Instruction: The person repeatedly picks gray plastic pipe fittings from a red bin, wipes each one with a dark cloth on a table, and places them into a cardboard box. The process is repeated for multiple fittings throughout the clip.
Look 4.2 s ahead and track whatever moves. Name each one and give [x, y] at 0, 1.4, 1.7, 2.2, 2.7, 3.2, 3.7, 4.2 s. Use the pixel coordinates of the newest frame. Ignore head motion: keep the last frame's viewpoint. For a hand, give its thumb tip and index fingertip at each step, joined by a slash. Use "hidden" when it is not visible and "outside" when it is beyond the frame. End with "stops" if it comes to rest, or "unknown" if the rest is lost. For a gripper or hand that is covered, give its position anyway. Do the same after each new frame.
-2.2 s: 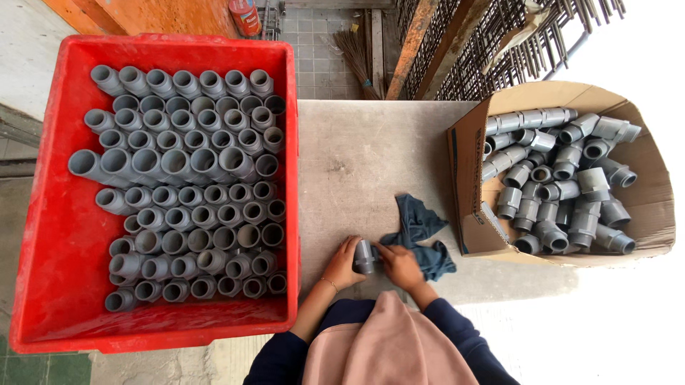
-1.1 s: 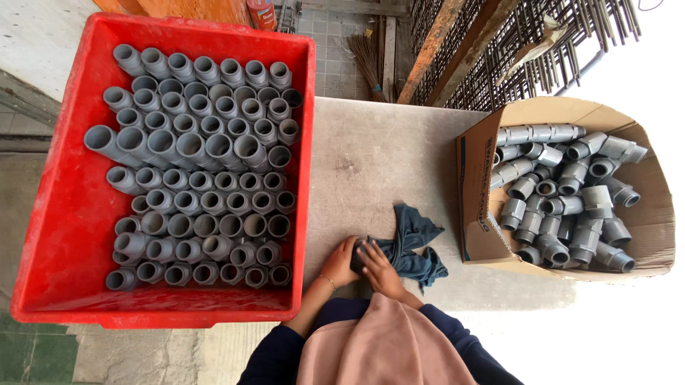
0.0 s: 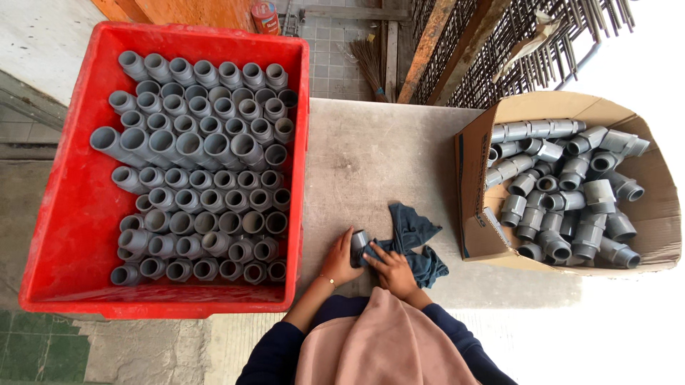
right hand: [377, 268]/[362, 255] [384, 243]/[375, 227] [378, 237]/[371, 222] [385, 238]/[377, 220] [379, 256]/[365, 240] [385, 250]/[378, 230] [371, 255]/[360, 239] [378, 242]/[370, 229]

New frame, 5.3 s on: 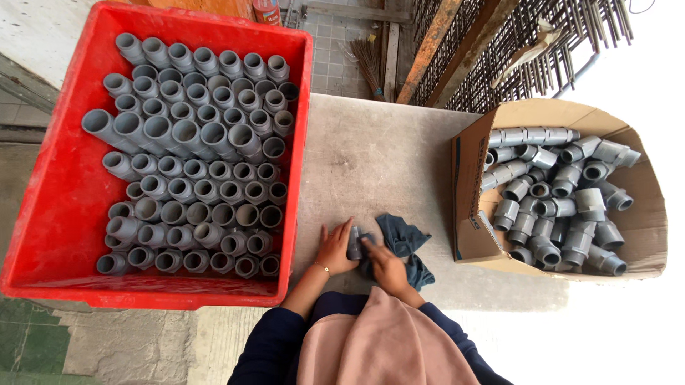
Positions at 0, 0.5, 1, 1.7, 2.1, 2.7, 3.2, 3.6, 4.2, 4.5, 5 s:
right hand: [371, 255]/[361, 238] [362, 257]/[353, 238] [365, 241]/[360, 231] [370, 262]/[364, 238] [377, 270]/[362, 245] [366, 251]/[365, 233] [354, 255]/[351, 242] [359, 254]/[356, 239] [361, 250]/[357, 235] [371, 249]/[369, 234] [369, 246]/[368, 229]

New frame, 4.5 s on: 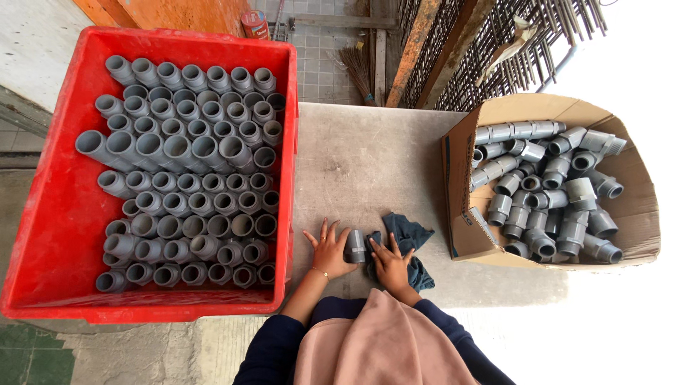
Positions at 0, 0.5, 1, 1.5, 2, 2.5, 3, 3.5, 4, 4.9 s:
gray plastic pipe fitting: [354, 247] [351, 247] [350, 247] [367, 232] [268, 164] [253, 144] [256, 148] [258, 152] [261, 148] [247, 149]
dark blue-gray cloth: [405, 248] [405, 248] [400, 248] [381, 255] stops
left hand: [354, 266]/[350, 230] [353, 265]/[349, 230] [351, 266]/[345, 232] [363, 254]/[360, 212] [275, 217]/[251, 156] [264, 195]/[238, 141] [256, 189]/[239, 139] [257, 193]/[237, 142] [263, 195]/[236, 142] [262, 199]/[237, 141]
right hand: [371, 253]/[369, 237] [369, 249]/[367, 233] [350, 258]/[343, 245] [370, 231]/[376, 199] [265, 188]/[264, 148] [256, 161]/[257, 141] [257, 163]/[268, 151] [264, 164]/[256, 144] [263, 160]/[270, 150] [250, 170]/[243, 143]

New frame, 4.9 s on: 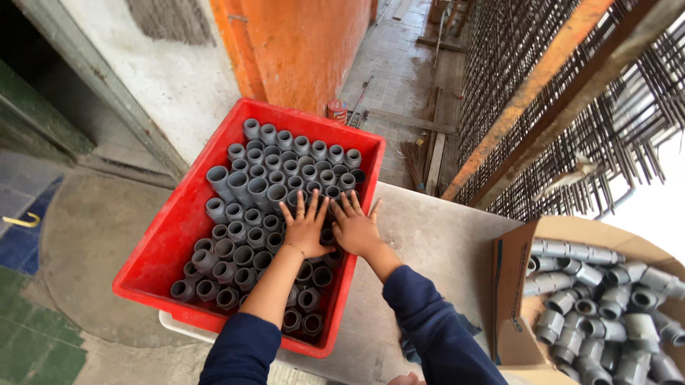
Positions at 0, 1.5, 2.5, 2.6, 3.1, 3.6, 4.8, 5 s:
gray plastic pipe fitting: [640, 332] [632, 331] [423, 311] [396, 316] [392, 331] stops
dark blue-gray cloth: [411, 344] [411, 344] [437, 339] [427, 334] [437, 347] [432, 348] [434, 342] [435, 343]
left hand: [333, 252]/[328, 199] [602, 360]/[627, 320] [419, 338]/[415, 292] [395, 340]/[389, 297] [393, 355]/[393, 312] [390, 352]/[393, 311] [386, 346]/[391, 298] [385, 347]/[387, 298]
right hand: [333, 225]/[332, 202] [635, 352]/[642, 322] [441, 337]/[434, 297] [416, 339]/[415, 308] [405, 334]/[400, 315] [391, 337]/[386, 320] [401, 336]/[394, 319] [404, 331]/[403, 322]

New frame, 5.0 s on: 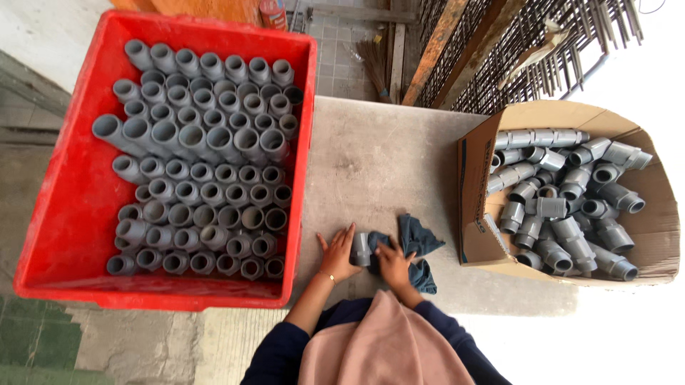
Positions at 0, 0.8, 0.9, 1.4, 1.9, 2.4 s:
right hand: [376, 249]/[374, 241] [377, 257]/[374, 247] [375, 258]/[369, 245] [363, 260]/[361, 246] [363, 241]/[364, 230] [352, 247]/[351, 235]

